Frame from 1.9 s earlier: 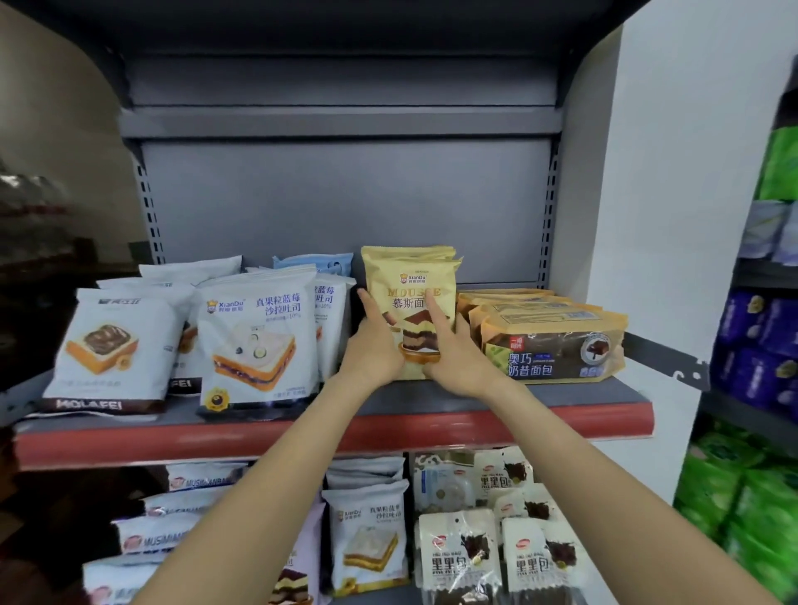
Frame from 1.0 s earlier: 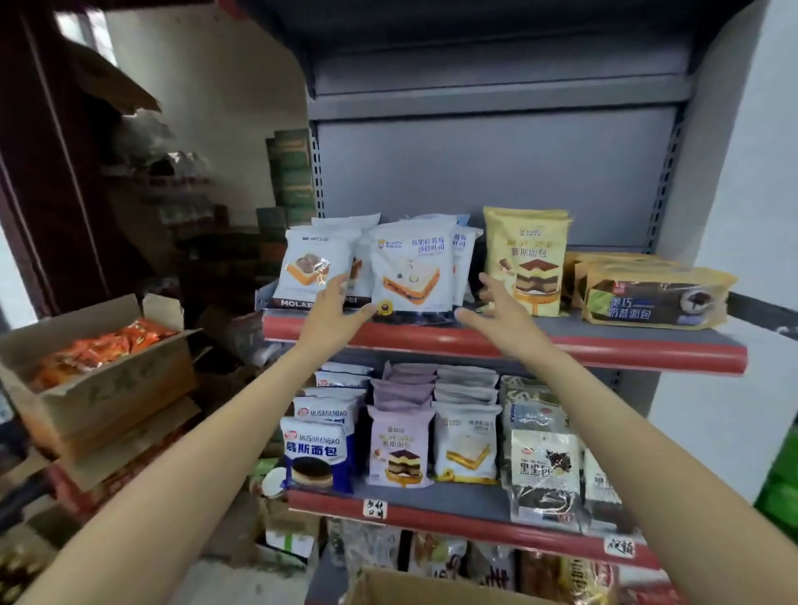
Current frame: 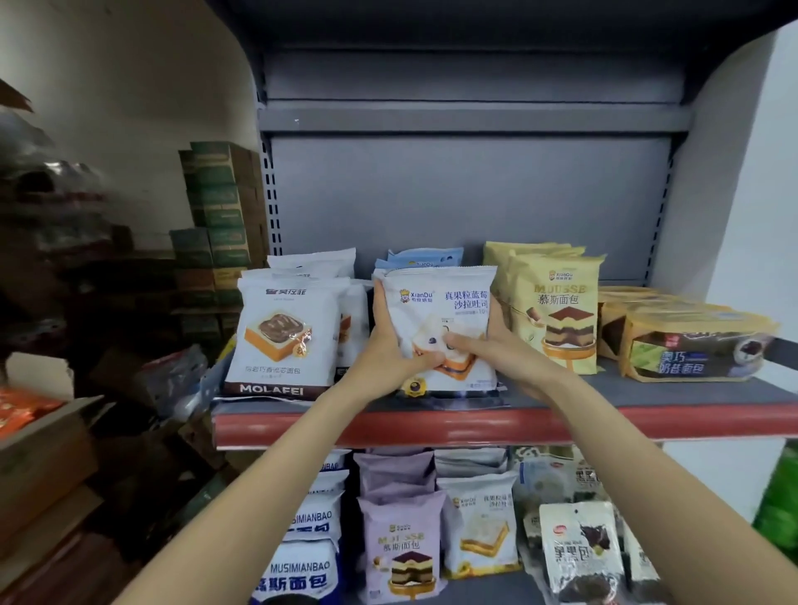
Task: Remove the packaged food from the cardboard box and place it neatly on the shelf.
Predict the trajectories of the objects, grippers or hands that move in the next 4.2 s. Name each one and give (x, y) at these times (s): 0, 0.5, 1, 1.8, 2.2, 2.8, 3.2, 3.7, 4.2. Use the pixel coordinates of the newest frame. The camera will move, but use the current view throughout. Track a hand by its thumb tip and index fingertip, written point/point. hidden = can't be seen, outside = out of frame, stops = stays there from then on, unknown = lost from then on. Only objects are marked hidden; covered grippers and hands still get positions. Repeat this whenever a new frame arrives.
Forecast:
left hand: (441, 354)/(371, 280) (446, 350)/(381, 267) (394, 221)/(395, 218) (380, 261)/(396, 260) (398, 259)/(399, 251) (394, 262)/(401, 264) (402, 229)/(402, 233) (428, 319)/(423, 257) (448, 355)/(384, 265)
right hand: (444, 341)/(465, 288) (441, 351)/(478, 277) (454, 231)/(441, 222) (439, 260)/(437, 258) (442, 248)/(437, 247) (455, 262)/(444, 260) (456, 236)/(446, 226) (441, 331)/(482, 256) (445, 348)/(479, 273)

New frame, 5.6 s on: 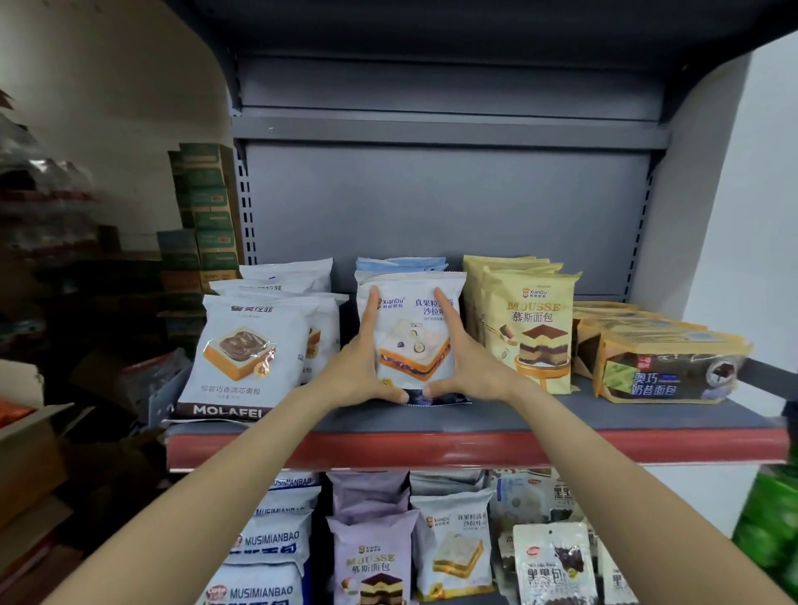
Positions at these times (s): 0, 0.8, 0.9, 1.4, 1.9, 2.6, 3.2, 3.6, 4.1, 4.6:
white Molafei chocolate bread packet: (244, 358) (244, 358) (244, 358) (244, 358) (258, 354) (261, 335) (290, 340) (281, 342) (289, 343) (296, 346)
left hand: (410, 393)/(372, 284) (401, 385)/(386, 303) (370, 375)/(368, 325) (197, 383)/(179, 304) (229, 382)/(201, 274) (234, 369)/(232, 284) (254, 336)/(240, 294) (235, 333)/(182, 255) (263, 370)/(219, 260) (262, 368)/(211, 260)
right hand: (419, 393)/(437, 290) (442, 384)/(454, 296) (451, 371)/(455, 296) (238, 401)/(294, 311) (245, 383)/(294, 295) (241, 379)/(252, 277) (255, 340)/(298, 291) (259, 318)/(338, 253) (281, 247)/(297, 253) (286, 281)/(302, 272)

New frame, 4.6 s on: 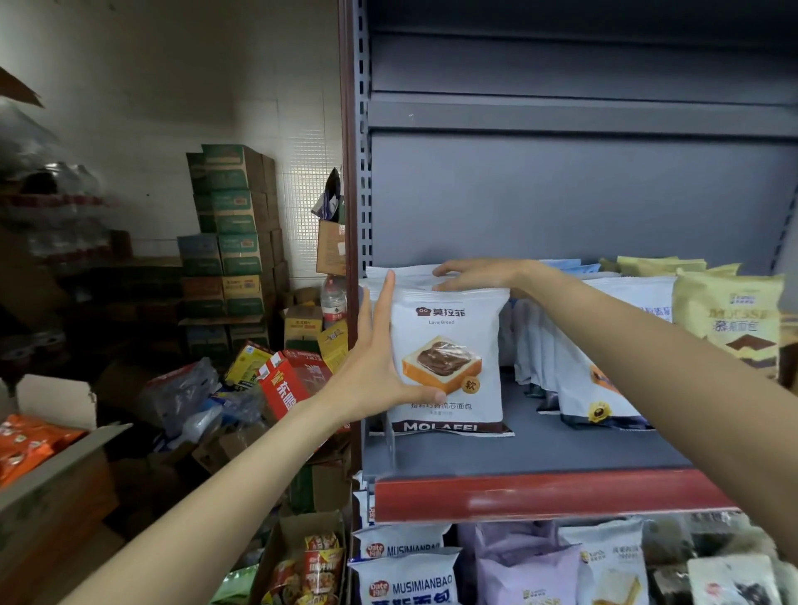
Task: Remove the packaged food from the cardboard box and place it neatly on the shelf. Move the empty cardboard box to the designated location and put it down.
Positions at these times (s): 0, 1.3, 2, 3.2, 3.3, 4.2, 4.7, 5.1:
left hand: (451, 393)/(388, 266) (375, 240)/(381, 249) (433, 390)/(366, 287) (385, 348)/(365, 305) (354, 343)/(353, 314) outside outside unknown
right hand: (436, 288)/(437, 277) (421, 238)/(425, 267) (466, 386)/(498, 280) (438, 397)/(464, 302) (457, 376)/(475, 314) outside unknown

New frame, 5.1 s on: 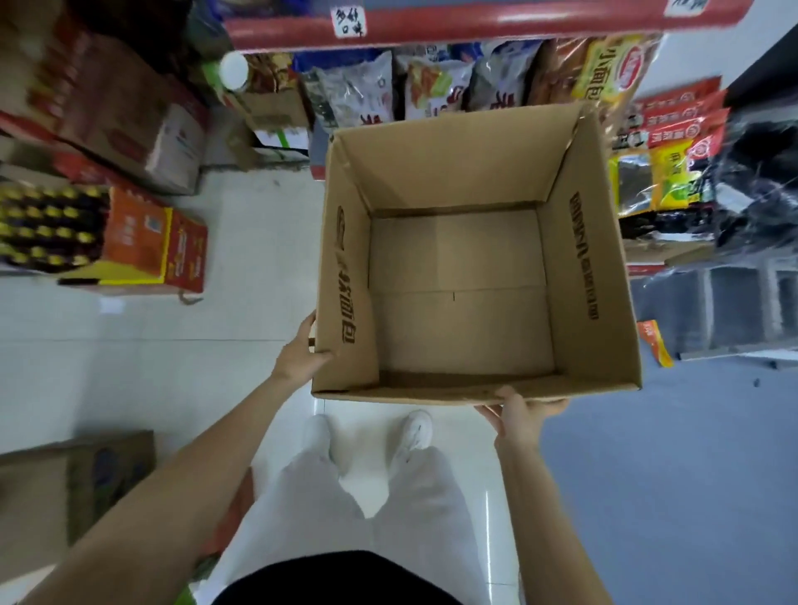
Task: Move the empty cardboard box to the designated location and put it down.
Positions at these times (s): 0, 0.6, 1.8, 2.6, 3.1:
empty brown cardboard box: (464, 274) (245, 302) outside outside outside
left hand: (337, 350)/(318, 313) (139, 427)/(135, 402) outside outside outside
right hand: (495, 394)/(542, 381) (341, 345)/(353, 341) (69, 176)/(122, 166) outside outside

